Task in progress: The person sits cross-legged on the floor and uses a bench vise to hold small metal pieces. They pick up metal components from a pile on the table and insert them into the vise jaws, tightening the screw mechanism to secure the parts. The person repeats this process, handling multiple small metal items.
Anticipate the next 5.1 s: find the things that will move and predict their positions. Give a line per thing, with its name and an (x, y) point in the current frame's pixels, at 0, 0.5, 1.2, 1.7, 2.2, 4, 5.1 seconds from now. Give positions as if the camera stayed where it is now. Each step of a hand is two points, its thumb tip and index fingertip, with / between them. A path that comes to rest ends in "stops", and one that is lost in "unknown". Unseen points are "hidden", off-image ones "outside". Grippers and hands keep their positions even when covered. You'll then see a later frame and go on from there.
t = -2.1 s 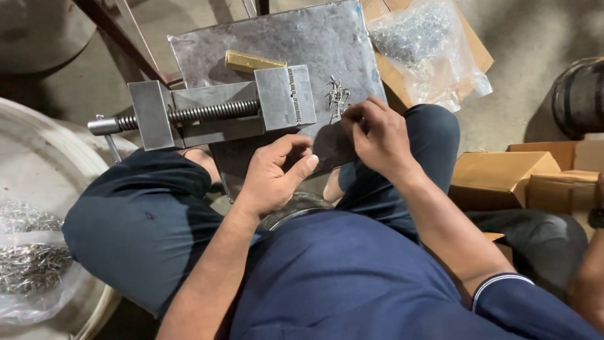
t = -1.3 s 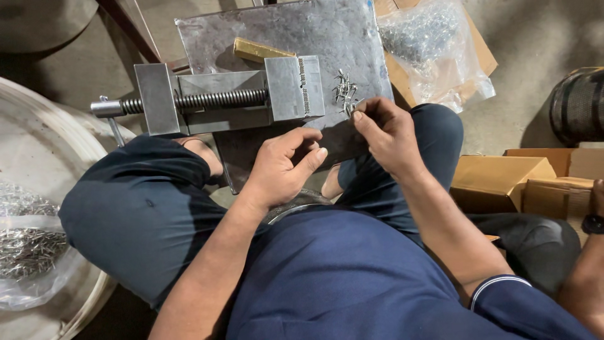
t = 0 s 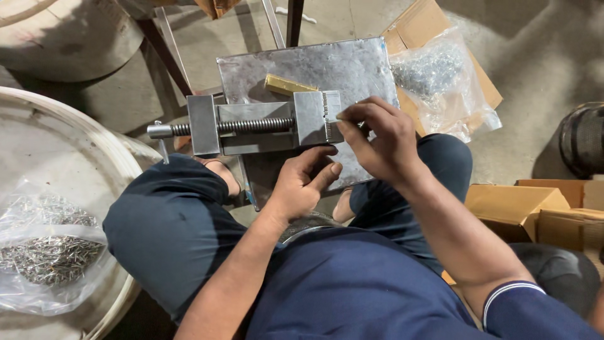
steel bench vise: (260, 125) (260, 125) (260, 125) (260, 125) (260, 125) (260, 125) (272, 118)
small metal pin: (333, 121) (324, 113) hidden hidden hidden hidden hidden
left hand: (339, 168)/(338, 155) (337, 170)/(337, 155) (339, 173)/(336, 152) (157, 148)/(151, 146) (168, 143)/(171, 155) (122, 215)/(92, 210) (174, 104)/(174, 100)
right hand: (343, 124)/(347, 118) (333, 118)/(334, 110) (366, 124)/(369, 121) (385, 133)/(384, 129) unknown

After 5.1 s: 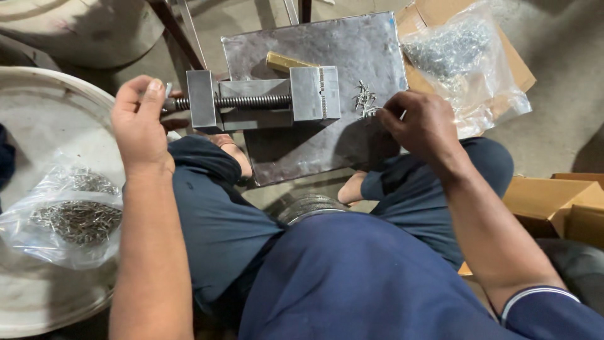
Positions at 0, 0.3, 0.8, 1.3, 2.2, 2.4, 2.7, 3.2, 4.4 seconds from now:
steel bench vise: (257, 101) (258, 104) (257, 104) (257, 104) (253, 106) (253, 106) (256, 108) (262, 104) (216, 104)
brass hexagonal bar: (290, 63) (290, 63) (290, 63) (290, 63) (290, 63) (290, 63) (290, 63) (290, 63) (348, 31)
left hand: (156, 85)/(156, 82) (163, 90)/(141, 72) (147, 115)/(143, 117) (153, 108)/(152, 115) (169, 59)/(154, 79) (171, 60)/(161, 82) (172, 62)/(170, 99) (185, 52)/(174, 77) (302, 115)/(296, 73)
right hand: (381, 117)/(386, 112) (371, 109)/(373, 78) (365, 143)/(364, 119) (363, 145)/(359, 124) (263, 136)/(268, 44) (268, 136)/(265, 54) (279, 134)/(265, 65) (275, 111)/(265, 53) outside/(350, 24)

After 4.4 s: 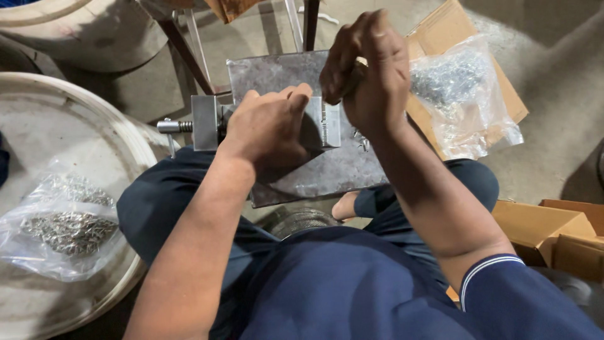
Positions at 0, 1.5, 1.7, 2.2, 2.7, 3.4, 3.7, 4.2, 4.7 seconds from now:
brass hexagonal bar: (353, 74) hidden hidden hidden hidden hidden hidden hidden (394, 72)
left hand: (304, 142)/(300, 101) (305, 144)/(301, 103) (302, 146)/(302, 105) (300, 149)/(299, 102) (298, 149)/(301, 101) (304, 148)/(299, 103) (301, 150)/(299, 102) (300, 154)/(304, 101) (294, 148)/(296, 107)
right hand: (382, 21)/(356, 65) (351, 62)/(345, 97) (344, 74)/(339, 104) (348, 95)/(348, 120) (352, 104)/(349, 129) (345, 101)/(340, 124) (342, 92)/(339, 116) (343, 70)/(338, 100) (414, 48)/(387, 82)

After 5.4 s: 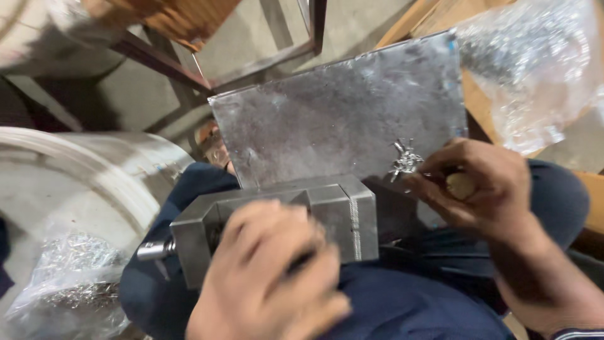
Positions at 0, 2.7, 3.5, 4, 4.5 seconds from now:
steel bench vise: (269, 206) (262, 193) (255, 172) (253, 160) (261, 205)
brass hexagonal bar: (460, 185) hidden (308, 120) stops
left hand: (342, 291)/(332, 250) (122, 109)/(121, 105) (122, 140)/(106, 132) (93, 136)/(128, 144) (155, 266)/(184, 253)
right hand: (410, 180)/(432, 171) (294, 220)/(290, 153) (398, 213)/(399, 192) (396, 216)/(401, 196) (390, 227)/(411, 180)

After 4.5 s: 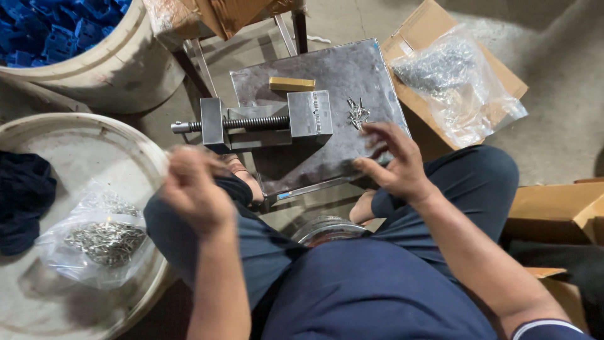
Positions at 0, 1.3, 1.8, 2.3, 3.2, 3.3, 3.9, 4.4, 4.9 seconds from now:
handful of metal pins: (316, 112) (321, 156) (319, 158) (319, 160) (316, 162) (316, 165) (114, 225) hidden hidden
left hand: (187, 150)/(205, 156) (280, 127)/(337, 134) (298, 134)/(330, 144) (319, 145)/(325, 146) (310, 143)/(320, 150) (312, 145)/(320, 152) (103, 204)/(115, 201) (70, 228)/(79, 226) (57, 225)/(61, 219)
right hand: (354, 163)/(363, 123) (330, 187)/(331, 125) (374, 154)/(368, 136) (345, 137)/(347, 130) (347, 144)/(344, 138) (358, 137)/(355, 132) (360, 123)/(364, 121) (367, 123)/(371, 123) (359, 155)/(358, 151)

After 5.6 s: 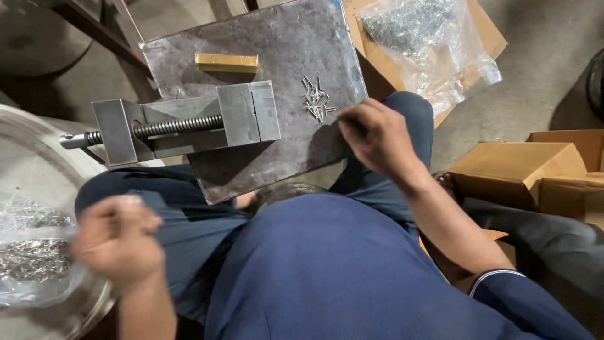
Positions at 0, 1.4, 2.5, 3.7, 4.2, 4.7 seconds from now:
small metal pin: hidden (330, 110) (285, 156) hidden (254, 107) (254, 107)
left hand: (129, 198)/(133, 203) (302, 179)/(294, 165) (283, 156)/(285, 165) (279, 159)/(281, 155) (285, 165)/(281, 159) (288, 174)/(285, 164)
right hand: (344, 123)/(343, 116) (334, 115)/(335, 106) (293, 154)/(294, 151) (330, 106)/(329, 98) (340, 120)/(336, 113) (329, 114)/(333, 116)

